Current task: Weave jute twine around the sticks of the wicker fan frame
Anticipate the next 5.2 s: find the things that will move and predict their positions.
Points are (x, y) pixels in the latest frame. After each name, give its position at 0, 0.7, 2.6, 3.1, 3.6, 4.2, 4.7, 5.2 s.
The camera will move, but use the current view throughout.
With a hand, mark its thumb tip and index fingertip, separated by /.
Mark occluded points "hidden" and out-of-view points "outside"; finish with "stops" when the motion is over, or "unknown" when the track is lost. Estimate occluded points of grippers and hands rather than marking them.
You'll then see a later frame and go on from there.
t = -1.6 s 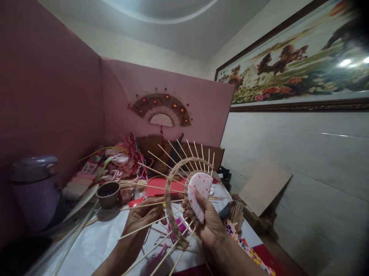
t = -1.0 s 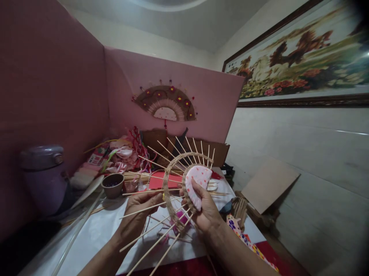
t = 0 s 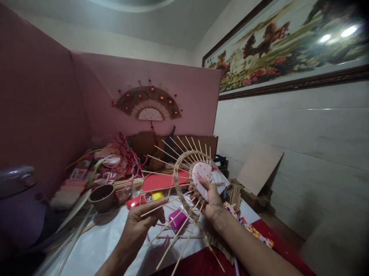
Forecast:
stick fan frame with jute weave and pink dotted center: (192, 176) (195, 172) hidden (194, 178) (192, 181) (188, 185) (184, 189) (180, 190)
left hand: (164, 210)/(167, 200) (163, 211)/(167, 204) (159, 214)/(167, 208) (179, 222)/(185, 218) (178, 216)/(181, 217) (169, 206)/(173, 206) (165, 208)/(165, 197) (161, 200)/(161, 202)

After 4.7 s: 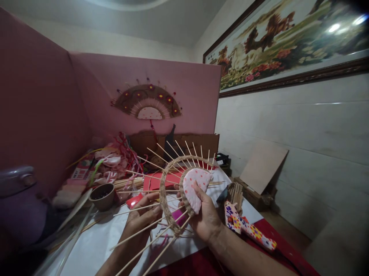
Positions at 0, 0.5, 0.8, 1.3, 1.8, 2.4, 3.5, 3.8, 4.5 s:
stick fan frame with jute weave and pink dotted center: (182, 188) (179, 189) (176, 190) (175, 190) (174, 191) (174, 192) (172, 194) stops
left hand: (162, 207)/(163, 195) (158, 199)/(159, 201) (156, 197)/(158, 199) (157, 199)/(156, 201) (158, 200)/(158, 201) (155, 199)/(157, 200) (151, 203)/(149, 207) (154, 199)/(151, 206) (155, 200)/(150, 207)
right hand: (193, 183)/(183, 187) (190, 185)/(176, 184) (187, 186)/(175, 186) (186, 189)/(175, 189) (185, 188)/(174, 188) (185, 190)/(174, 190) (181, 194)/(170, 193) stops

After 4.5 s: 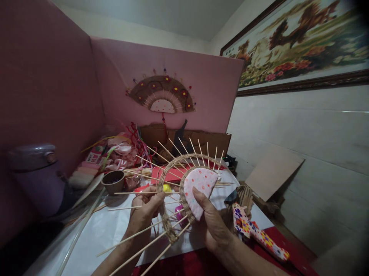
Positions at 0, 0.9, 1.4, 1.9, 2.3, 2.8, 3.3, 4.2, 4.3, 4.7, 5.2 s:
stick fan frame with jute weave and pink dotted center: (183, 188) (190, 184) (190, 183) (190, 183) (192, 182) (193, 183) (194, 182) (188, 186) (186, 186) (185, 188) (181, 190)
left hand: (166, 191)/(160, 198) (166, 195)/(169, 191) (174, 198)/(167, 211) (172, 198)/(165, 213) (172, 201)/(170, 208) (172, 203)/(171, 201) (169, 209)/(175, 198) (171, 200)/(169, 203) (171, 200)/(169, 203) (175, 204)/(173, 193) (174, 207)/(177, 198)
right hand: (192, 189)/(180, 187) (199, 183)/(193, 181) (199, 183)/(192, 180) (199, 184)/(191, 182) (201, 183)/(196, 180) (201, 181)/(195, 181) (202, 181)/(196, 181) (197, 185)/(190, 188) unknown

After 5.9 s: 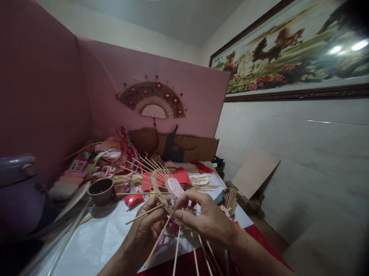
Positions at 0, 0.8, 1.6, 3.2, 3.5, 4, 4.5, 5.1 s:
stick fan frame with jute weave and pink dotted center: (170, 194) (170, 194) (170, 193) (173, 197) (174, 197) (174, 200) (170, 200) (170, 201)
floral-patterned hot glue gun: (228, 215) (228, 215) (228, 215) hidden (252, 204) (225, 243) (201, 232) (199, 230)
left hand: (171, 207)/(169, 198) (173, 210)/(172, 202) (175, 211)/(173, 200) (175, 212)/(169, 199) (175, 212)/(170, 201) (177, 215)/(174, 204) (175, 214)/(177, 205) (175, 215)/(176, 208)
right hand: (178, 210)/(179, 212) (178, 221)/(178, 223) (178, 220)/(178, 223) unknown

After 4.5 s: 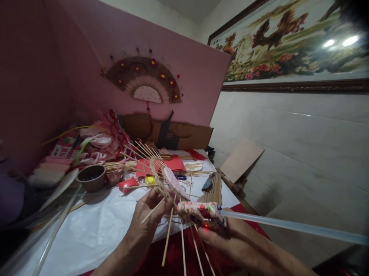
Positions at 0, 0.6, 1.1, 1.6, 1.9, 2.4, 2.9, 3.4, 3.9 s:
left hand: (173, 198)/(175, 189) (173, 199)/(174, 192) (176, 201)/(174, 197) (177, 201)/(174, 198) (175, 200)/(174, 196) (174, 201)/(175, 195) (175, 201)/(176, 194) (175, 200)/(174, 193) (172, 199)/(172, 190)
right hand: (199, 232)/(182, 213) (195, 230)/(180, 213) (198, 229)/(181, 211) (198, 227)/(180, 205) (198, 230)/(181, 209) (198, 226)/(180, 202) (199, 226)/(182, 201) (200, 225)/(183, 210) (199, 223)/(183, 209)

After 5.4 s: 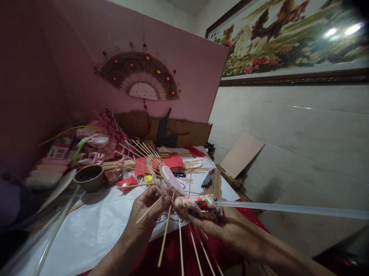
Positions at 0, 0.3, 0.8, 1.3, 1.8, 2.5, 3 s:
floral-patterned hot glue gun: (198, 207) (199, 206) (199, 205) (199, 205) (200, 205) (206, 197) (204, 203)
right hand: (195, 220)/(179, 197) (195, 221)/(178, 199) (196, 220)/(180, 199) (196, 219)/(179, 199) (196, 219)/(180, 198) (202, 213)/(210, 222) (200, 220)/(186, 207)

